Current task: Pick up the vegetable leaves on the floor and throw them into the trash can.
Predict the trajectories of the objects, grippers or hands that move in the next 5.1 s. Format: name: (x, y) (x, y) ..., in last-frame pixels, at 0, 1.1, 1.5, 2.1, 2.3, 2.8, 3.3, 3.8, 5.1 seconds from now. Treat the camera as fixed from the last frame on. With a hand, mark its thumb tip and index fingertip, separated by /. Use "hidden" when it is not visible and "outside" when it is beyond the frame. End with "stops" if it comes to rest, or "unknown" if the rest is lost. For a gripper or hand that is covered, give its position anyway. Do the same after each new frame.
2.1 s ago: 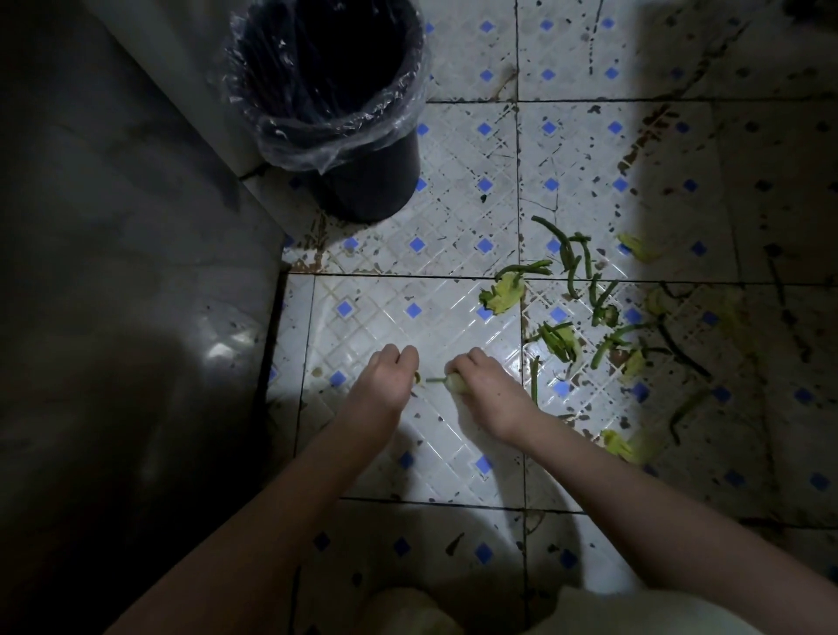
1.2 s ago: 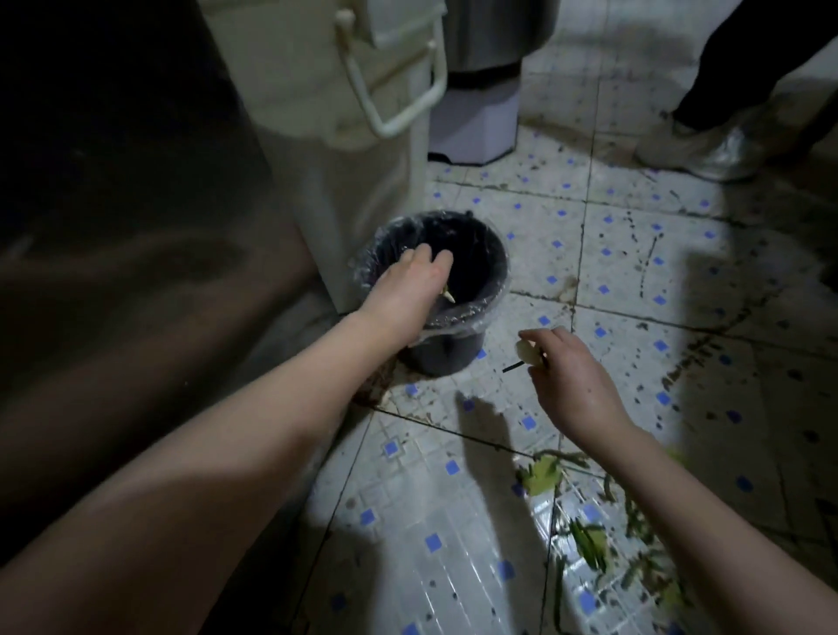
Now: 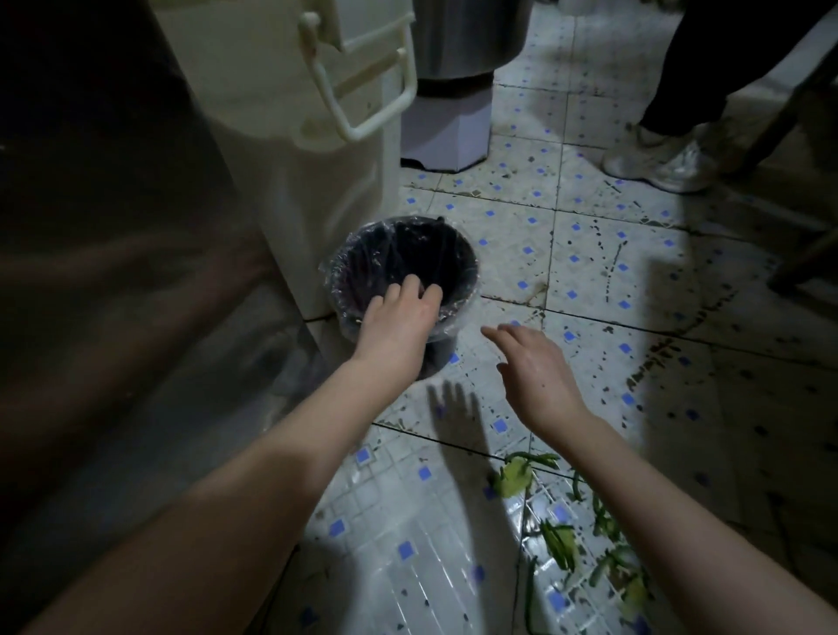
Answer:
broad green leaf with stems: (517, 474) (517, 474) (522, 475) (497, 464) (483, 467) (480, 459) (491, 358) (422, 274) hidden
curved green stem: (576, 484) (576, 484) (576, 484) (610, 439) (603, 437) (601, 478) (599, 389) (513, 263) hidden
left hand: (401, 329)/(431, 288) (511, 480)/(546, 436) (505, 481)/(541, 460) (496, 466)/(524, 441) (489, 456)/(507, 443) (472, 445)/(493, 436) (464, 367)/(489, 345) (384, 262)/(407, 249) (416, 344)/(430, 317)
right hand: (510, 364)/(487, 321) (659, 591)/(626, 518) (645, 569)/(622, 508) (562, 456)/(571, 422) (565, 462)/(570, 429) (584, 490)/(569, 457) (604, 402)/(572, 369) (547, 282)/(524, 261) (517, 344)/(486, 306)

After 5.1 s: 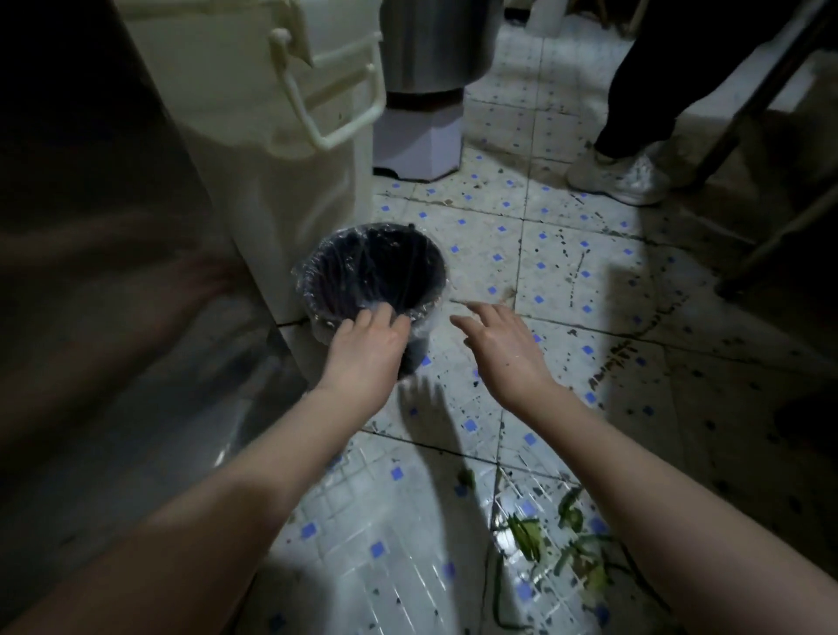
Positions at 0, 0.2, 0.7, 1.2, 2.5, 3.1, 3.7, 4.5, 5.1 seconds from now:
bunch of thin green stems: (524, 537) (524, 537) (524, 537) (524, 537) (527, 543) (497, 531) (469, 521) (483, 526) (494, 531)
pale green leaf with stalk: (534, 533) (534, 533) (534, 533) (534, 533) (534, 533) (534, 533) (510, 552) (521, 555) (551, 554)
left hand: (386, 344)/(399, 318) (416, 405)/(437, 377) (450, 489)/(481, 468) (469, 488)/(487, 483) (492, 526)/(533, 505) (483, 516)/(498, 505) (451, 513)/(467, 495) (458, 509)/(475, 510) (470, 511)/(486, 510)
right hand: (483, 344)/(453, 308) (528, 408)/(501, 370) (565, 542)/(543, 497) (610, 585)/(579, 532) (611, 598)/(588, 553) (575, 580)/(550, 531) (526, 572)/(508, 546) (542, 580)/(523, 548) (559, 573)/(548, 544)

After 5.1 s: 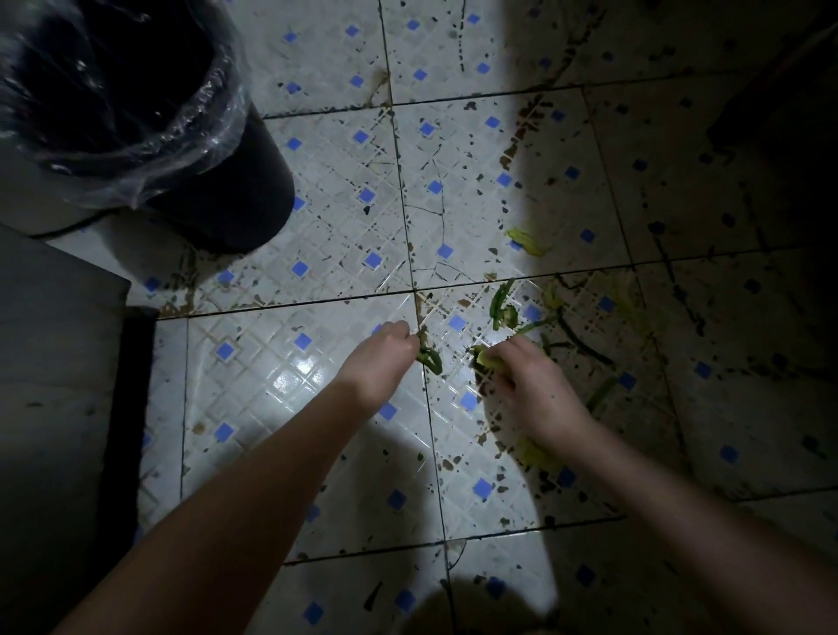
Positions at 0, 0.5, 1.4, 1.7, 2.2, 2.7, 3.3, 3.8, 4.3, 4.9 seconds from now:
bunch of thin green stems: (428, 359) (427, 358) (363, 303) (254, 234) outside (90, 122) (90, 122) hidden hidden hidden
pale green leaf with stalk: (487, 357) (501, 351) (472, 296) (405, 223) (260, 61) outside outside hidden hidden hidden
left hand: (394, 349)/(414, 342) (389, 350)/(408, 346) (329, 290)/(334, 295) (220, 220)/(230, 222) outside outside/(26, 27) outside (89, 124)/(120, 82) (307, 235)/(341, 218) (450, 292)/(470, 273)
right hand: (497, 372)/(481, 350) (509, 368)/(494, 345) (484, 311)/(464, 292) (421, 241)/(398, 219) (281, 82)/(258, 59) (172, 0)/outside (98, 4)/outside (356, 101)/(320, 64) (545, 229)/(520, 194) (603, 323)/(593, 301)

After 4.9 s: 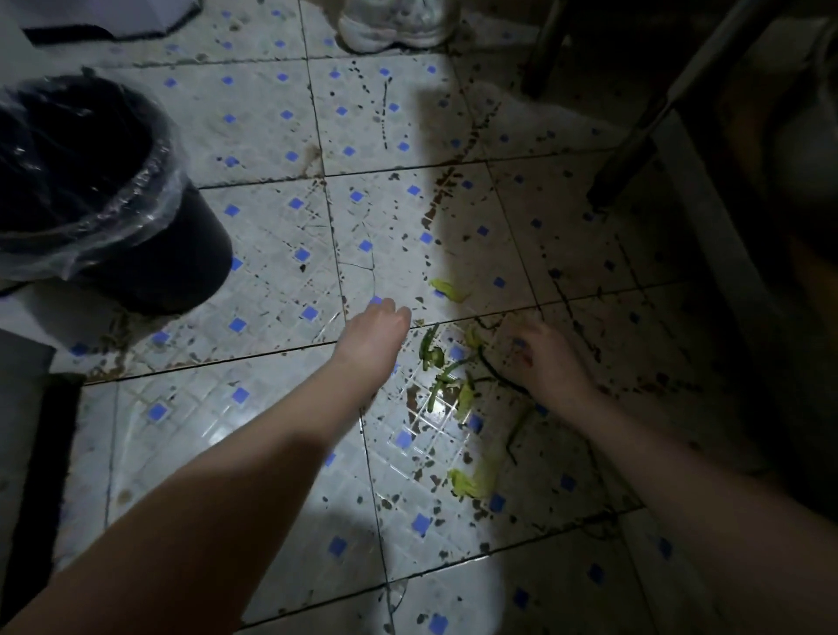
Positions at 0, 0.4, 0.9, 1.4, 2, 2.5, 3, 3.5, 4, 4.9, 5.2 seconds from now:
short dark green stems: (431, 348) (431, 348) hidden hidden (413, 327) (398, 322) (363, 310) (281, 266) (93, 212) hidden hidden
narrow yellow-green leaf: (448, 289) (448, 289) (448, 289) (448, 289) (448, 289) (444, 287) (415, 295) (353, 244) (201, 184) (64, 146) hidden
left hand: (379, 339)/(395, 321) (440, 366)/(433, 336) (433, 359)/(441, 338) (401, 368)/(430, 347) (383, 332)/(402, 314) (375, 323)/(390, 309) (339, 317)/(350, 295) (233, 275)/(259, 246) (7, 221)/(41, 170) outside outside
right hand: (512, 357)/(504, 339) (534, 363)/(520, 340) (535, 364)/(519, 339) (495, 342)/(487, 319) (468, 345)/(472, 327) (456, 302)/(451, 291) (441, 301)/(424, 293) (383, 245)/(366, 241) (242, 181)/(216, 172) (105, 149)/(57, 110) (130, 183)/(92, 153)

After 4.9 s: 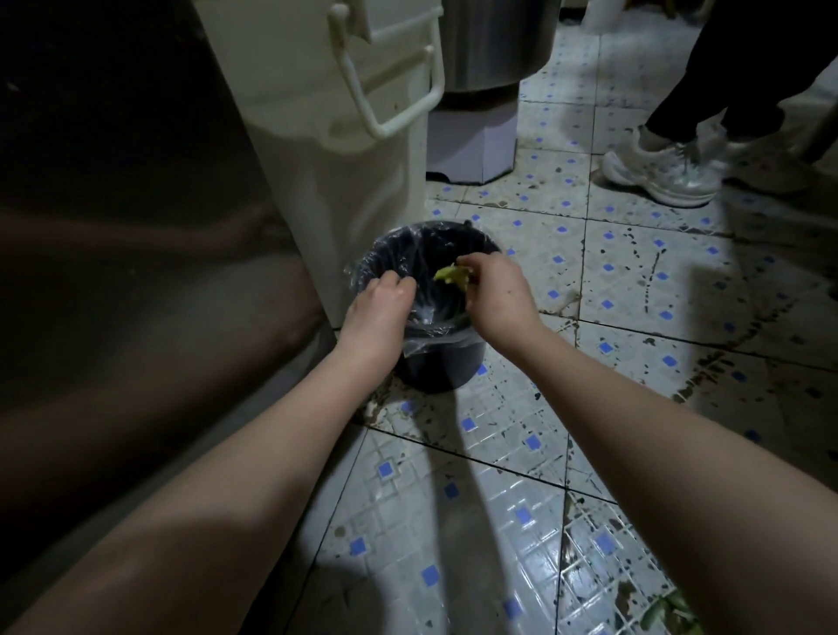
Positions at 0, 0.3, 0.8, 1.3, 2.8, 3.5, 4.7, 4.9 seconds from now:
tangle of green stems with small leaf: (668, 610) (668, 610) (668, 610) (668, 610) outside (653, 573) (587, 530) (569, 511)
long dark stem with yellowish leaf: outside outside outside outside outside outside (731, 583) (724, 558)
left hand: (379, 310)/(402, 292) (388, 316)/(406, 298) (506, 367)/(530, 354) (572, 469)/(600, 463) (664, 611)/(693, 613) (616, 556)/(652, 555) (564, 525)/(579, 515) (544, 516)/(561, 502)
right hand: (479, 285)/(461, 253) (483, 310)/(465, 283) (627, 429)/(602, 394) outside/(815, 539) outside outside/(824, 612) (753, 616)/(738, 598) (745, 592)/(728, 566)

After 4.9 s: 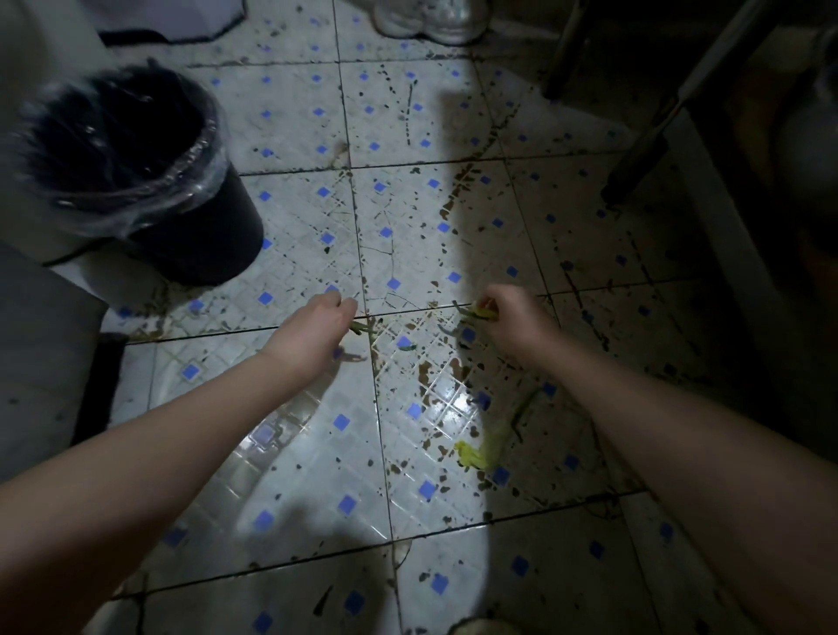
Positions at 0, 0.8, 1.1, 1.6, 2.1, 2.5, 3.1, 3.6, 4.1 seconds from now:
tangle of green stems with small leaf: (360, 327) (388, 342) (407, 349) (427, 345) (405, 334) (376, 320) (399, 308) (372, 284) (299, 234)
long dark stem with yellowish leaf: (477, 312) (451, 329) (448, 326) (446, 319) (431, 288) (409, 300) (430, 314) (431, 297) (380, 251)
left hand: (332, 337)/(343, 320) (348, 350)/(366, 334) (361, 357)/(389, 349) (386, 349)/(413, 331) (364, 347)/(393, 321) (337, 347)/(363, 316) (360, 325)/(383, 306) (334, 319)/(355, 289) (263, 270)/(281, 239)
right hand: (490, 327)/(475, 314) (473, 339)/(454, 326) (468, 340)/(449, 322) (471, 334)/(448, 308) (451, 302)/(431, 278) (440, 302)/(417, 295) (445, 318)/(434, 313) (455, 300)/(436, 289) (399, 250)/(384, 241)

